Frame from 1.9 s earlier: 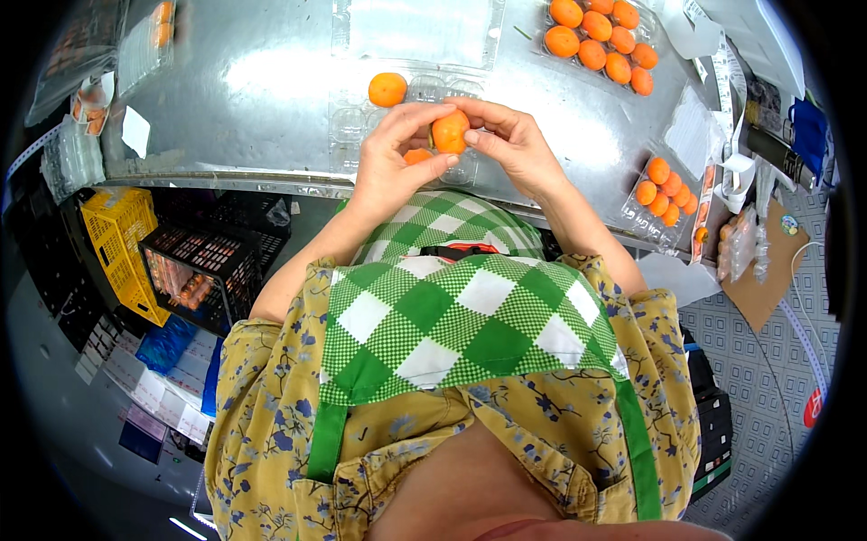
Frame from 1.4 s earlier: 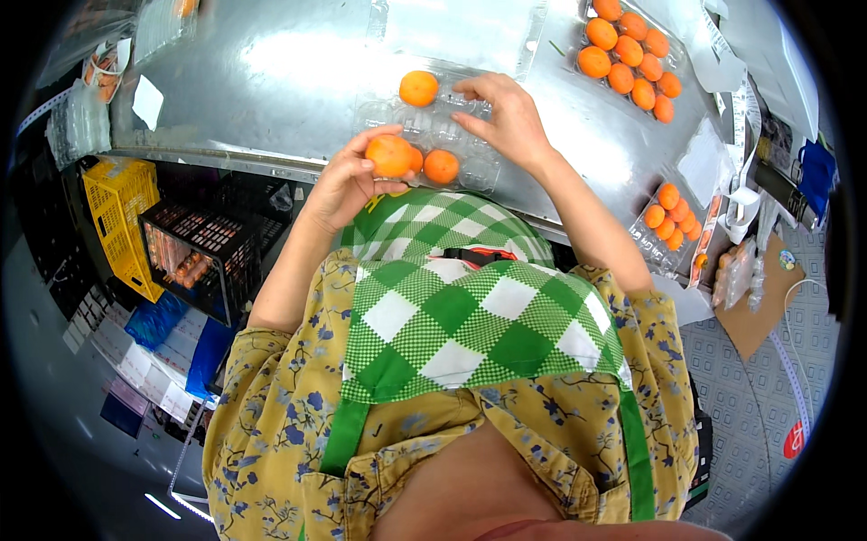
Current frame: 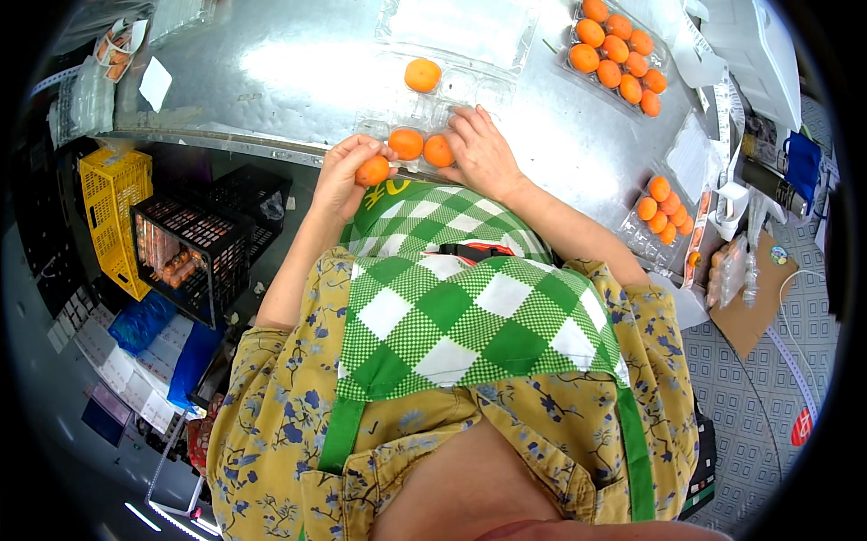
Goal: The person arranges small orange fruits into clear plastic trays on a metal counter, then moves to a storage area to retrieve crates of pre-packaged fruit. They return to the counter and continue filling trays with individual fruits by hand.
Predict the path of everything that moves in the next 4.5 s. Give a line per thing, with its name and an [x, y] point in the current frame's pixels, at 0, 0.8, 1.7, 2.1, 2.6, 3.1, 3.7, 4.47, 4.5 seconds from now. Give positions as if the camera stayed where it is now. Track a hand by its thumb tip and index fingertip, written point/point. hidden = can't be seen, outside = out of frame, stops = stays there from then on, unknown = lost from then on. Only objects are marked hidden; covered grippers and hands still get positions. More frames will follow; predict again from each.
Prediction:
small orange persimmon: [371, 170] [423, 156] [435, 175] [438, 177] [437, 181] [436, 177] [440, 186] [423, 138] [425, 138]
small orange persimmon: [439, 150] [457, 130] [460, 132] [465, 136] [464, 147] [467, 142] [463, 143] [451, 94] [451, 93]
left hand: [377, 141]/[378, 152] [458, 159]/[454, 100] [421, 109]/[463, 131] [445, 122]/[463, 127] [444, 135]/[461, 137] [443, 125]/[466, 141] [463, 150]/[472, 149] [427, 165]/[420, 110] [429, 165]/[420, 109]
right hand: [447, 169]/[448, 137] [478, 127]/[444, 126] [462, 160]/[450, 102] [444, 157]/[441, 109] [468, 130]/[438, 125] [468, 169]/[455, 112] [465, 171]/[456, 116] [454, 104]/[457, 81] [455, 104]/[458, 84]

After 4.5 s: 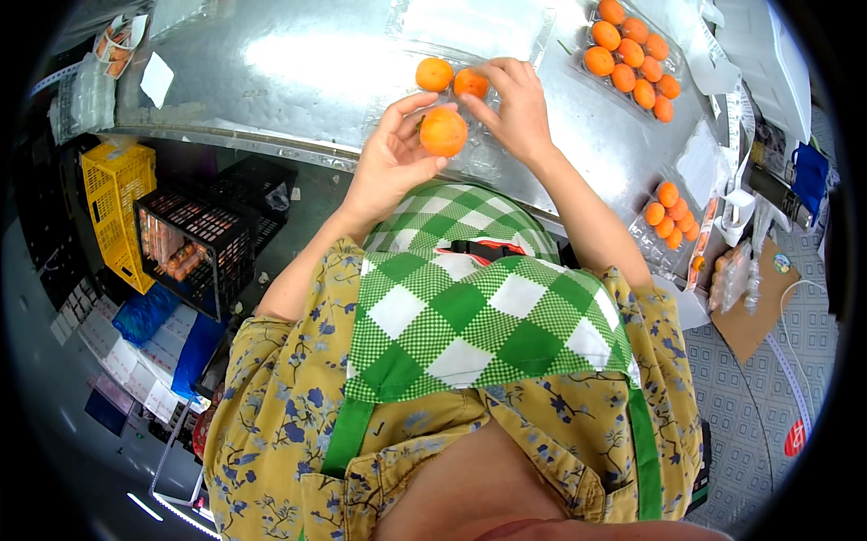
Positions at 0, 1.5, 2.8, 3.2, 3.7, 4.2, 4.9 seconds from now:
small orange persimmon: [443, 131] [439, 135] [397, 66] [400, 68] [399, 69] [401, 69] [410, 68]
small orange persimmon: [422, 136] [422, 136] [422, 136] [422, 136] [417, 145] [419, 143] [473, 112]
left hand: [447, 160]/[438, 100] [447, 161]/[441, 109] [411, 69]/[383, 56] [400, 88]/[396, 53] [403, 85]/[391, 52] [399, 85]/[407, 53] [474, 146]/[459, 87]
right hand: [473, 95]/[477, 75] [462, 137]/[462, 113] [437, 161]/[432, 132] [437, 161]/[431, 129] [429, 161]/[421, 128] [427, 158]/[428, 128] [477, 120]/[457, 119]

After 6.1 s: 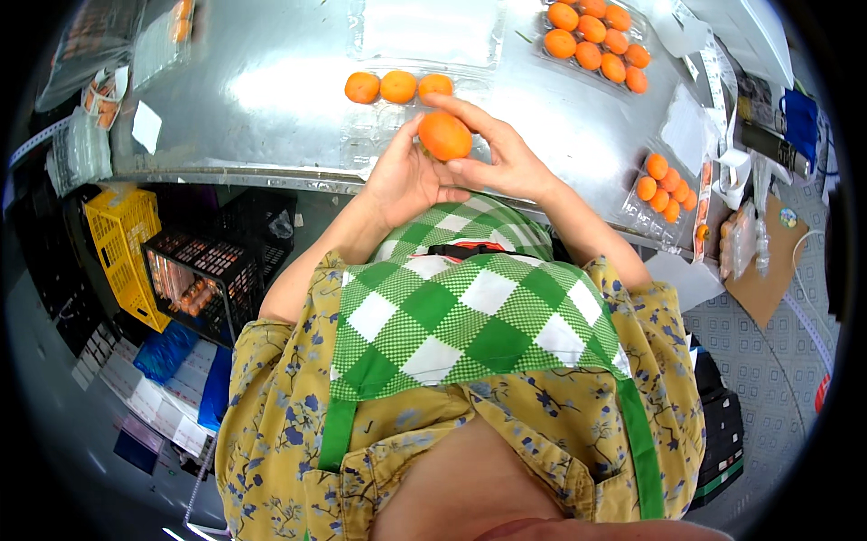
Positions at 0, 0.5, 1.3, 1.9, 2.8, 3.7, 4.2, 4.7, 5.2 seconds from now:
small orange persimmon: [444, 135] [602, 162] [671, 220] [696, 230] [430, 88] [349, 73] stops
left hand: [410, 115]/[469, 134] [425, 118]/[465, 162] [446, 112]/[473, 148] [445, 115]/[465, 147] [384, 143]/[368, 118] [282, 140]/[282, 128] [225, 202]/[210, 201] [192, 269]/[188, 269] [188, 265]/[180, 259]
right hand: [451, 169]/[436, 98] [609, 178]/[573, 127] [655, 224]/[661, 198] [686, 239]/[686, 208] [430, 109]/[436, 72] [406, 102]/[410, 58] [395, 60]/[403, 41] [399, 46]/[407, 31] [283, 103]/[287, 77]

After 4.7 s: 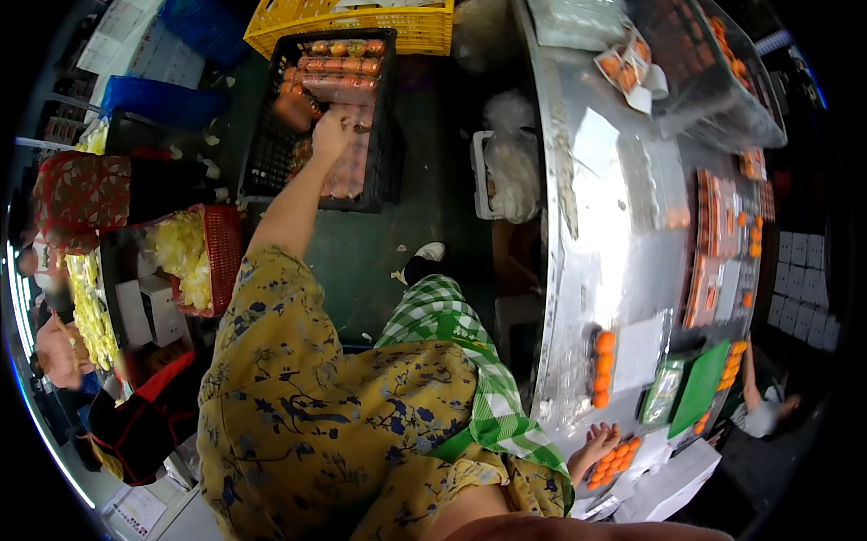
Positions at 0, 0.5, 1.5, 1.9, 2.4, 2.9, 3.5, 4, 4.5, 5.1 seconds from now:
clear clamshell box full of persimmons: [339, 89] [344, 84] [357, 112] [614, 402] [575, 436] [575, 434] [558, 418] [573, 425] [565, 410] [566, 404]
left hand: [349, 123]/[347, 113] [342, 100]/[351, 84] [327, 94]/[329, 72] [593, 383]/[602, 361] [563, 427]/[570, 414] [549, 433]/[561, 416] [566, 396]/[572, 383] [573, 435]/[580, 427] [531, 412]/[532, 409] [533, 410]/[534, 405]
right hand: [608, 430]/[611, 424] [601, 396]/[611, 388] [545, 358]/[555, 349] [571, 432]/[612, 432] [539, 441]/[572, 435] [544, 441]/[571, 434] [542, 439]/[540, 436] [531, 437]/[560, 432] [548, 424]/[571, 415] [547, 415]/[566, 404]

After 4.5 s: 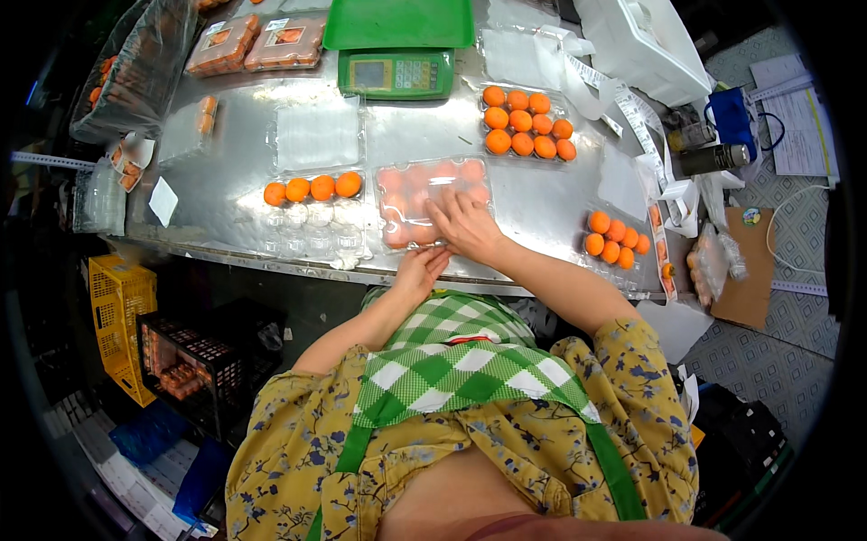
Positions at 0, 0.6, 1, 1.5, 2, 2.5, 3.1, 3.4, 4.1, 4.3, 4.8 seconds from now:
clear clamshell box full of persimmons: [433, 203] [426, 199] [427, 197] [424, 209] [430, 215] [431, 216] [429, 224] stops
left hand: [433, 248]/[432, 246] [433, 244]/[431, 241] [431, 235]/[428, 237] [421, 240]/[423, 242] [419, 257]/[426, 258] [380, 191]/[392, 163] [374, 187]/[390, 162] [372, 201]/[392, 176] [374, 203]/[393, 180] [375, 202]/[392, 177] [374, 201]/[388, 174]
right hand: [449, 230]/[432, 199] [432, 232]/[410, 208] [429, 238]/[403, 210] [446, 178]/[413, 151] [473, 89]/[473, 71] [476, 105]/[470, 75] [426, 199]/[405, 178] [425, 201]/[404, 184] [421, 201]/[408, 179] stops

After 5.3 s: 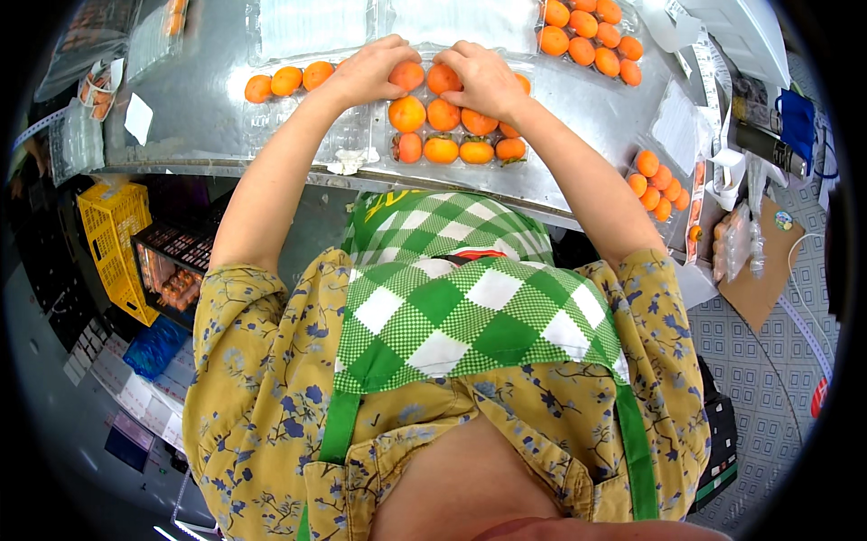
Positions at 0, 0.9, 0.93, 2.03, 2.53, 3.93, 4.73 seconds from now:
small orange persimmon: [440, 149] [431, 151] [431, 151] [425, 158] [414, 179] [423, 154] hidden
right hand: [450, 90]/[440, 61] [448, 163]/[444, 137] [448, 164]/[444, 137] [439, 171]/[426, 127] [435, 200]/[422, 166] [442, 168]/[435, 147] [408, 153]/[397, 144]

